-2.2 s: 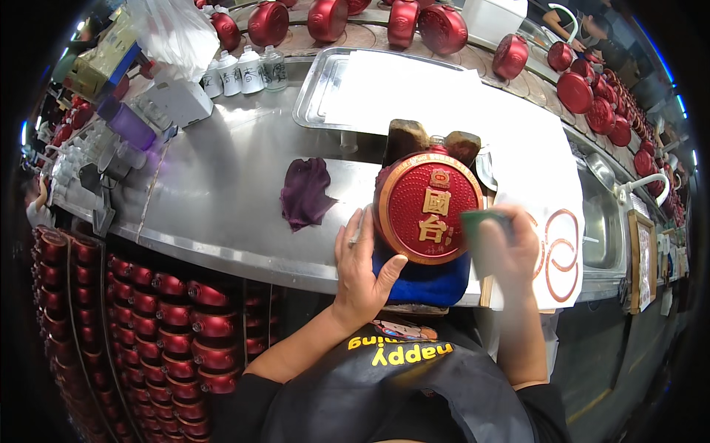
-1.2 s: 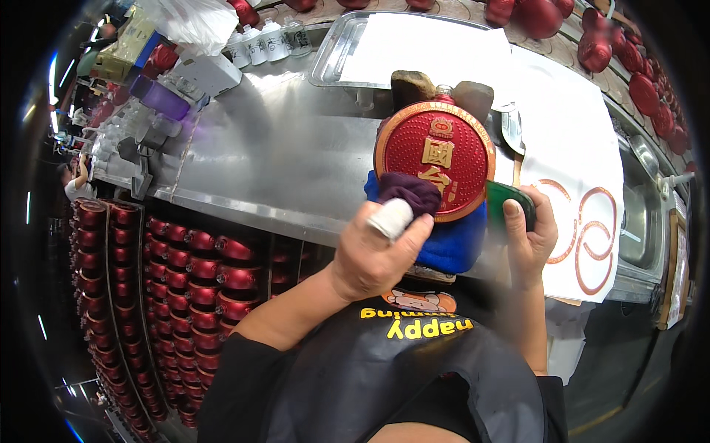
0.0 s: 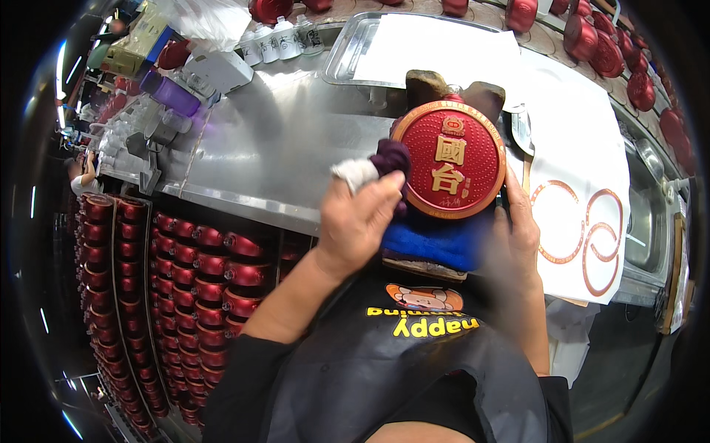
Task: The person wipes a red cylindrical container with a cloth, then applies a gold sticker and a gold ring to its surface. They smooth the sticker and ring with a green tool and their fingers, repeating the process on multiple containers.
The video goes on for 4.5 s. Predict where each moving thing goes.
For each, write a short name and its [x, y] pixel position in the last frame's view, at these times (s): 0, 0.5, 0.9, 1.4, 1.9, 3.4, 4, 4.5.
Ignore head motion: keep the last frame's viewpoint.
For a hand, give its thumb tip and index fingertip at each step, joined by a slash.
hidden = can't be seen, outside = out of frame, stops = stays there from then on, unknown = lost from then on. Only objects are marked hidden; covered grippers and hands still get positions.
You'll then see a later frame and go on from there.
round red container with gold lettering and rim: [448, 158] [450, 159] [449, 159] [449, 160] [446, 159] [336, 251] [244, 351] [245, 347]
purple cloth: [392, 161] [439, 146] [421, 145] [445, 127] [454, 154] [311, 140] stops
left hand: [397, 193]/[401, 176] [441, 184]/[451, 173] [427, 182]/[427, 179] [448, 158]/[445, 159] [456, 188]/[458, 182] [278, 248]/[273, 231] [229, 350]/[229, 358] [232, 341]/[228, 347]
right hand: [502, 211]/[507, 166] [496, 210]/[502, 167] [496, 212]/[503, 168] [492, 209]/[498, 164] [491, 213]/[497, 167] [520, 28]/[525, 24] [539, 51]/[544, 47] unknown

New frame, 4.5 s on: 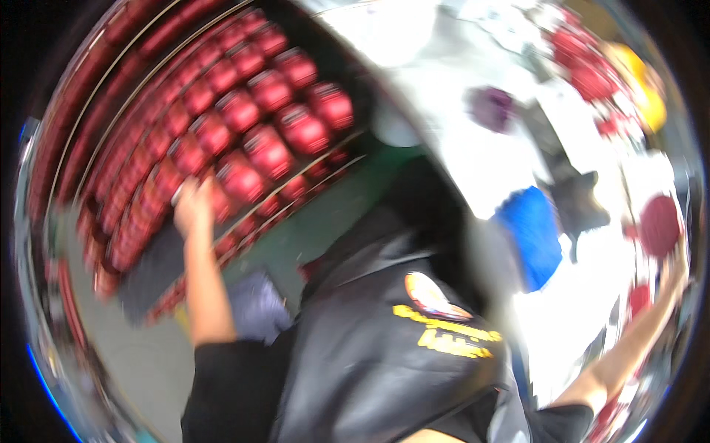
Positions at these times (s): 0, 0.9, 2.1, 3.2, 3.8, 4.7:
round red embossed container: [659, 226] [556, 243] [570, 222] stops
white paper cover sheet: [589, 162] [589, 162] [589, 162] [579, 155] [575, 155] [578, 162]
left hand: [209, 181]/[196, 184] [576, 195]/[572, 177] [574, 204]/[568, 168] [548, 114]/[547, 117] [546, 121]/[548, 122] [592, 121]/[589, 120]
right hand: [685, 233]/[687, 230] [601, 263]/[589, 240] [596, 240]/[600, 236] [597, 156]/[592, 146] [586, 118]/[578, 107] [608, 134]/[609, 132]

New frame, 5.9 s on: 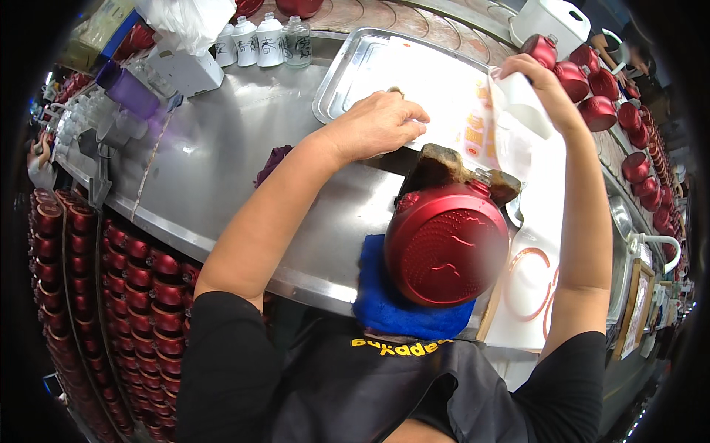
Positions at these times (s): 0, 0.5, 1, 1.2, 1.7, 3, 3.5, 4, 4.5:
green scraper tool: hidden hidden hidden hidden [570, 400] [594, 311] [599, 296] [597, 296] [594, 288]
white paper cover sheet: [517, 116] [558, 77] [597, 117] [604, 178] [590, 390] hidden hidden hidden hidden
gold character sticker: hidden [536, 43] [520, 50] [504, 61] [425, 36] [561, 296] [562, 281] [554, 286] [548, 287]
left hand: [424, 130]/[425, 121] [505, 85]/[497, 45] [518, 65]/[512, 47] [506, 44]/[502, 45] [394, 17]/[430, 23] [561, 285]/[546, 284] [540, 281]/[548, 269] [527, 282]/[521, 275] [500, 295]/[541, 278]
right hand: [509, 88]/[502, 78] [596, 60]/[572, 44] [602, 101]/[575, 63] [622, 141]/[605, 104] [586, 403]/[588, 398] [577, 302]/[576, 296] [581, 281]/[582, 279] [581, 288]/[577, 288] [580, 281]/[574, 283]

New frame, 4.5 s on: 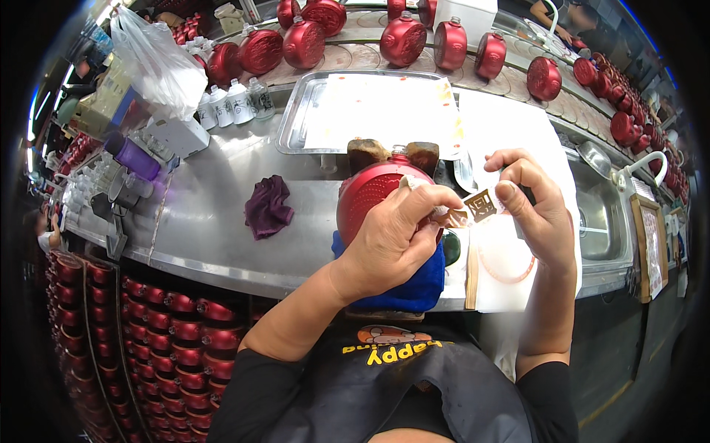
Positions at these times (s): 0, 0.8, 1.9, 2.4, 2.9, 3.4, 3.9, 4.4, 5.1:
round red embossed container: [379, 199] [379, 199] [379, 199] [379, 199] [390, 213] [399, 216] [396, 215] stops
green scraper tool: [524, 194] [527, 190] hidden hidden hidden [533, 157] [511, 215] [424, 192] [421, 189]
gold character sticker: [473, 208] [470, 203] [461, 190] [472, 211] [513, 168] [502, 156] [447, 223] [392, 221] [392, 222]
left hand: [433, 230]/[457, 199] [425, 249]/[443, 240] [457, 182]/[448, 184] [455, 208]/[476, 183] [373, 204]/[348, 158] [369, 208]/[356, 185] [367, 207]/[349, 183] [400, 242]/[346, 179] [392, 241]/[348, 182]
right hand: [496, 189]/[506, 200] [494, 183]/[504, 191] [465, 212]/[462, 208] [484, 210]/[476, 187] [515, 149]/[519, 148] [513, 155]/[520, 156] [470, 226]/[483, 214] [404, 189]/[411, 182] [400, 188]/[407, 181]

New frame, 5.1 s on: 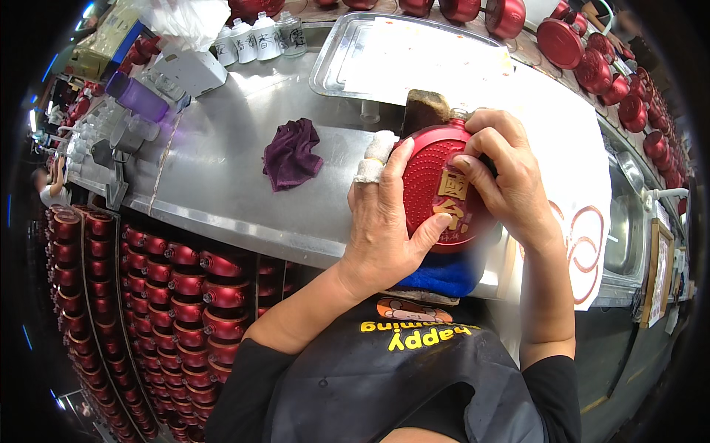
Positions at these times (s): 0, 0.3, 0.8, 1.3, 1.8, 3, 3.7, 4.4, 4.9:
green scraper tool: [488, 166] [488, 167] [486, 165] [513, 161] [502, 181] hidden hidden [490, 189] [440, 228]
left hand: [442, 218]/[405, 141] [441, 218]/[407, 142] [443, 214]/[405, 139] [436, 174]/[412, 130] [459, 164]/[425, 127] [439, 141]/[424, 128] [441, 145]/[425, 126] [444, 285]/[460, 249] [424, 253]/[375, 177]
right hand: [463, 158]/[475, 153] [461, 159]/[474, 154] [461, 158]/[474, 153] [495, 152]/[500, 130] [479, 174]/[490, 148] [457, 206]/[453, 162] [464, 215]/[462, 171] [495, 194]/[496, 179] [450, 230]/[452, 230]

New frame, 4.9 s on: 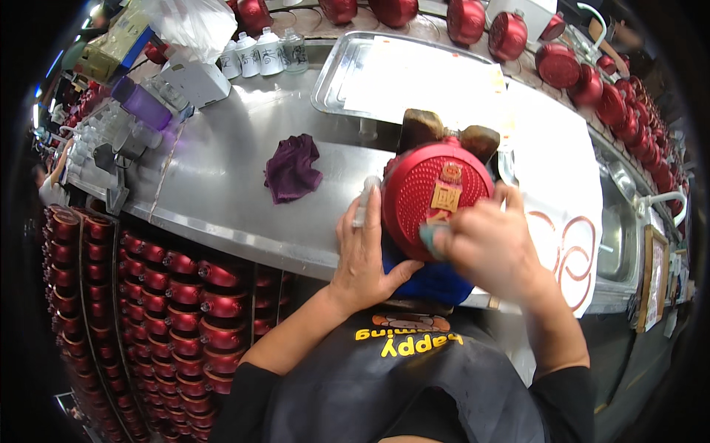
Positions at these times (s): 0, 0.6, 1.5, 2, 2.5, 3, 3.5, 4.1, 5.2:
green scraper tool: [434, 238] [426, 295] hidden hidden hidden hidden hidden hidden hidden
gold ring decal: [578, 248] [578, 248] [571, 242] [601, 234] [610, 221] [531, 235] [445, 203] stops
left hand: [419, 265]/[372, 191] [414, 275]/[416, 188] [408, 261]/[416, 213] [399, 260]/[400, 204] [434, 220]/[439, 178] [515, 228]/[511, 227] [429, 158]/[416, 160] [437, 150]/[419, 147] [435, 150]/[419, 149]
right hand: [443, 240]/[444, 240] [440, 299]/[439, 292] [589, 232]/[590, 247] [617, 229]/[613, 235] [620, 212]/[621, 213] [561, 223]/[568, 221] [480, 178]/[492, 182] [491, 181]/[485, 154] [468, 194]/[472, 161]

